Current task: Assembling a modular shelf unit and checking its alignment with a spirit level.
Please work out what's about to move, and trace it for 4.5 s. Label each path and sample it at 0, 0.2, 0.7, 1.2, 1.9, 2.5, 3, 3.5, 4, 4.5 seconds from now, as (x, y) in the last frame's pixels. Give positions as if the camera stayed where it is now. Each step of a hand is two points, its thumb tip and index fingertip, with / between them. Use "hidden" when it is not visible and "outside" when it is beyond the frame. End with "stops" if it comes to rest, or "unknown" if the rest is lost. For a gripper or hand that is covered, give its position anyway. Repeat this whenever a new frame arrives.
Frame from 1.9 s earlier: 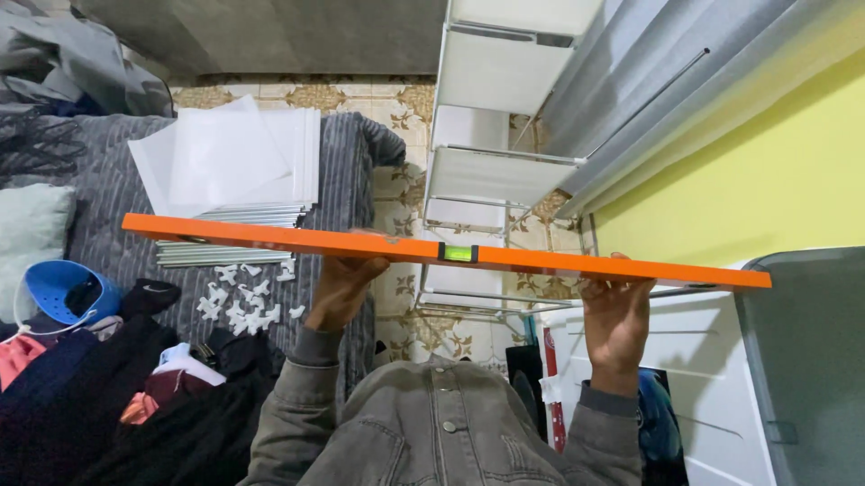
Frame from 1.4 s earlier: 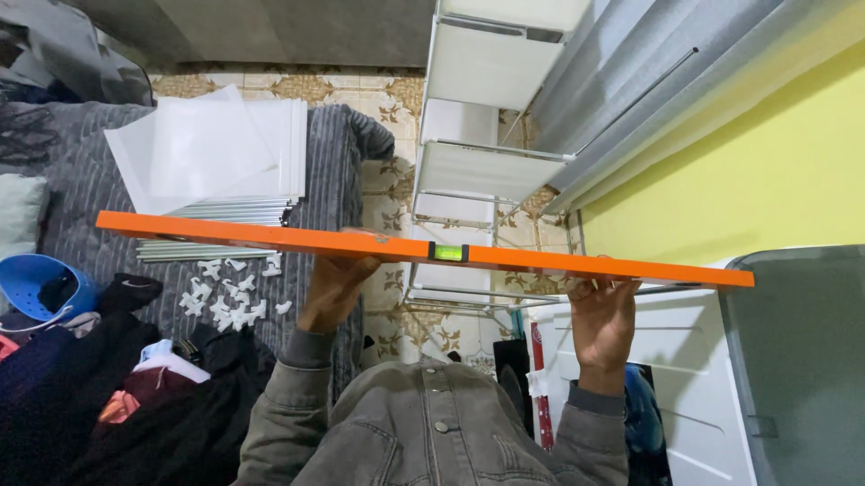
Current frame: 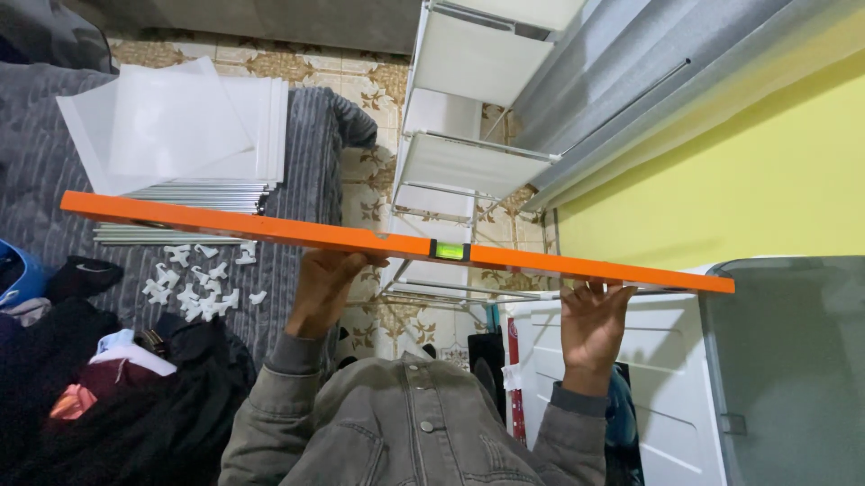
orange spirit level: (450, 251) (451, 252) (460, 251) (464, 252) (318, 257) (34, 362) (29, 340) outside (27, 474) outside
left hand: (361, 260)/(372, 248) (365, 256)/(373, 248) (370, 257)/(376, 248) (372, 256)/(378, 250) (232, 271)/(236, 258) (128, 362)/(137, 340) (65, 364)/(99, 356) (9, 453)/(38, 450) (65, 479)/(83, 475) (104, 394)/(101, 398)
right hand: (635, 290)/(611, 267) (632, 290)/(617, 271) (635, 291)/(619, 270) (635, 292)/(621, 272) (568, 283)/(535, 276) (353, 239)/(344, 242) (262, 299)/(265, 291) (167, 383)/(181, 350) (126, 412)/(139, 417) (167, 332)/(179, 330)

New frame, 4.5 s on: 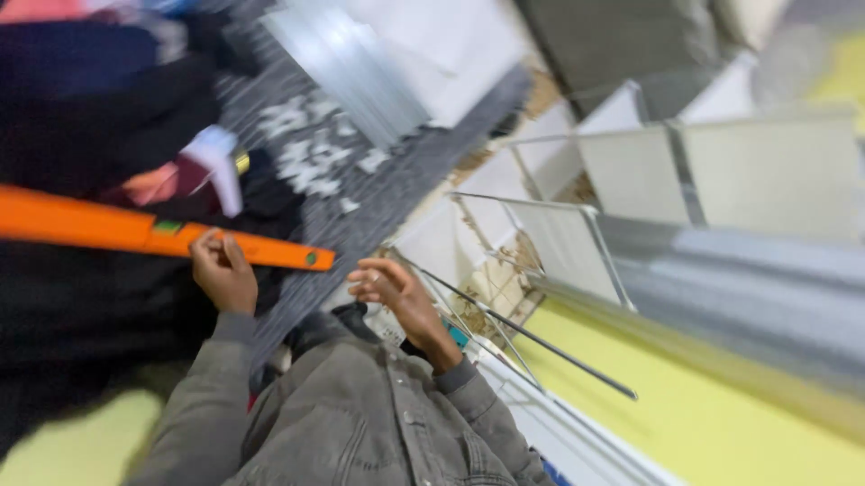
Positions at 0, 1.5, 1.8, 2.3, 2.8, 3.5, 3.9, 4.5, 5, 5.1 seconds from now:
left hand: (231, 235)/(220, 232) (485, 285)/(483, 288) (481, 294)/(476, 292) (470, 293)/(470, 291) (474, 294)/(474, 293) (472, 294)/(473, 292) (474, 294)/(476, 292) (475, 293)/(478, 292) (429, 266)/(426, 256) (410, 259)/(406, 251)
right hand: (374, 272)/(363, 260) (532, 304)/(516, 302) (532, 303)/(510, 316) (543, 301)/(519, 324) (546, 301)/(525, 327) (546, 300)/(525, 324) (548, 299)/(525, 323) (546, 299)/(525, 320) (494, 308)/(508, 296) (477, 312)/(488, 300)

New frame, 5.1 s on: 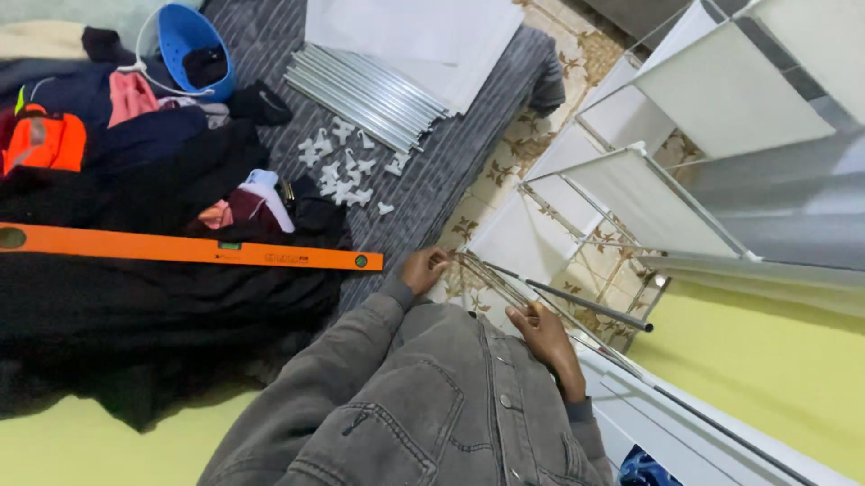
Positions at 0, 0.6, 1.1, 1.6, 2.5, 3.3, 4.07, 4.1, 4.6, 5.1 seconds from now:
silver metal rod: hidden hidden hidden hidden (358, 136) (387, 129) (469, 222) (479, 222) (579, 239) (588, 237)
left hand: (448, 266)/(445, 259) (413, 253)/(413, 249) (399, 212)/(402, 208) (322, 234)/(329, 237) (347, 210)/(352, 211) (357, 220)/(362, 217) (427, 249)/(416, 211) (435, 252)/(425, 214) (516, 212)/(503, 180) (524, 206)/(535, 191)
right hand: (510, 310)/(527, 300) (461, 294)/(463, 282) (437, 262)/(431, 262) (418, 181)/(415, 185) (427, 177)/(427, 174) (457, 171)/(455, 172) (521, 226)/(526, 216) (530, 232)/(537, 220) (670, 280)/(686, 271) (693, 260)/(716, 255)

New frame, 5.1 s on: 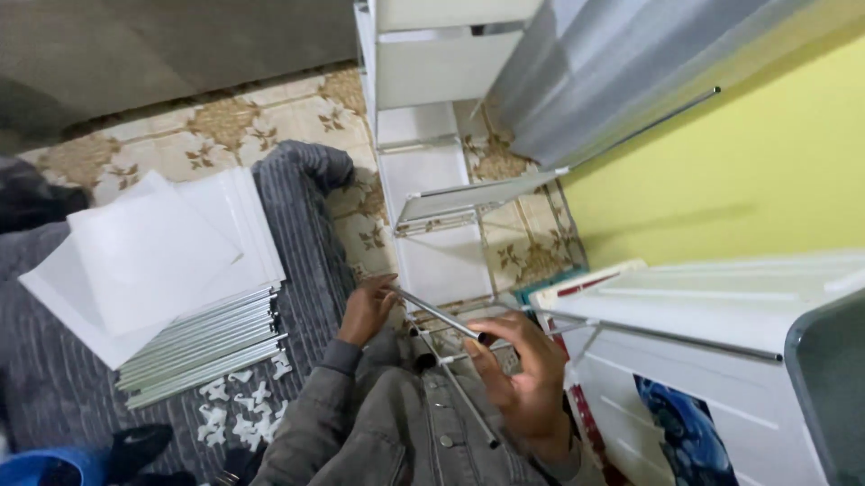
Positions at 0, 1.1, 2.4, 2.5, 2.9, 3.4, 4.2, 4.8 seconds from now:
silver metal rod: (435, 312) (377, 252) (435, 247) (431, 244) (425, 240) (407, 227) stops
left hand: (395, 296)/(391, 277) (390, 216)/(394, 207) (392, 220)/(397, 206) (392, 219)/(398, 207) (395, 219)/(402, 207) (392, 221)/(399, 207) (388, 223)/(394, 208) (377, 241)/(379, 218)
right hand: (470, 341)/(478, 323) (374, 300)/(409, 257) (406, 219)/(410, 215) (400, 212)/(403, 209) (397, 207)/(400, 205) (386, 222)/(400, 206) (385, 278)/(410, 255) (404, 299)/(432, 278)

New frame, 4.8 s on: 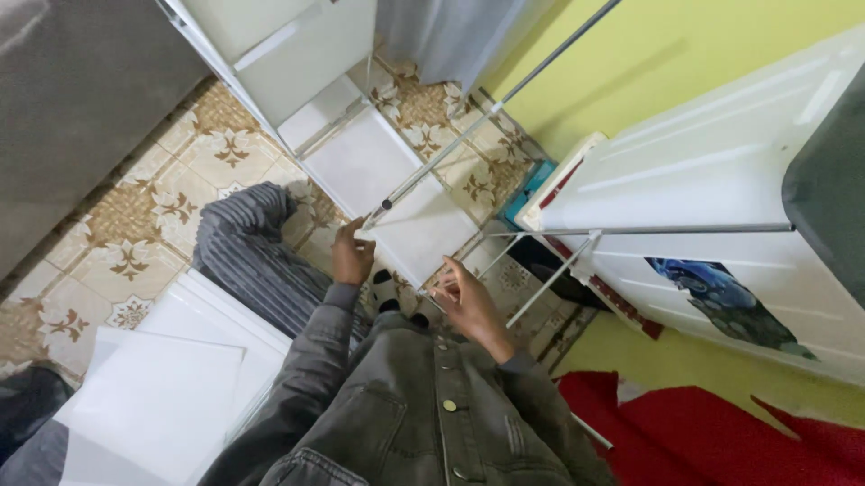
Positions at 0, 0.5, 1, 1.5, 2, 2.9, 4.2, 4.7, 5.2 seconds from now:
silver metal rod: (377, 213) (377, 213) (377, 213) (377, 213) (377, 213) (377, 213) (508, 113) (673, 288) (673, 288)
white modular shelf unit: (426, 169) (426, 169) (426, 169) (426, 169) (426, 169) (469, 159) (483, 115) (523, 218) (523, 218)
left hand: (372, 242)/(362, 219) (383, 230)/(370, 204) (379, 170)/(381, 152) (386, 143)/(383, 133) (339, 106)/(316, 83) (290, 27)/(284, 29) outside (426, 170)/(425, 176) (465, 293)/(464, 300)
right hand: (431, 290)/(446, 255) (451, 271)/(459, 240) (457, 198)/(469, 185) (447, 189)/(452, 175) (449, 201)/(472, 202) (456, 184)/(455, 182) (449, 153)/(447, 149) (491, 281)/(484, 275) (418, 347)/(427, 338)

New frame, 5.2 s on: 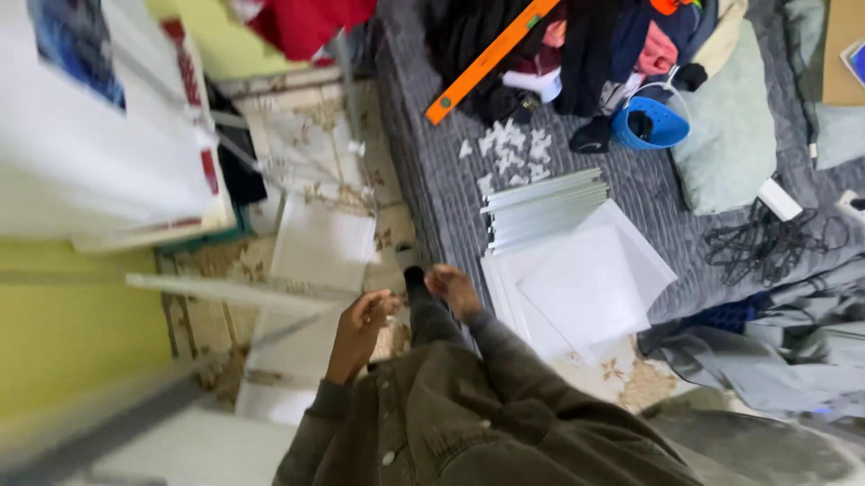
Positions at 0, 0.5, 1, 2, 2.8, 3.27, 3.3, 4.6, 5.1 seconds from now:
orange spirit level: (527, 19) (527, 19) (545, 23) (536, 6) (267, 109) (95, 81) (98, 73) outside outside
left hand: (387, 308)/(390, 295) (422, 240)/(426, 240) (418, 227)/(421, 229) (463, 222)/(436, 189) (333, 308)/(322, 277) (268, 272)/(251, 221) (263, 270)/(249, 220) (235, 209)/(220, 181) (247, 222)/(230, 193)
right hand: (448, 276)/(436, 272) (461, 222)/(459, 228) (476, 130)/(480, 126) (483, 180)/(483, 172) (444, 164)/(428, 147) (358, 148)/(346, 127) (358, 140)/(347, 118) (359, 57)/(339, 46) (357, 69)/(339, 61)

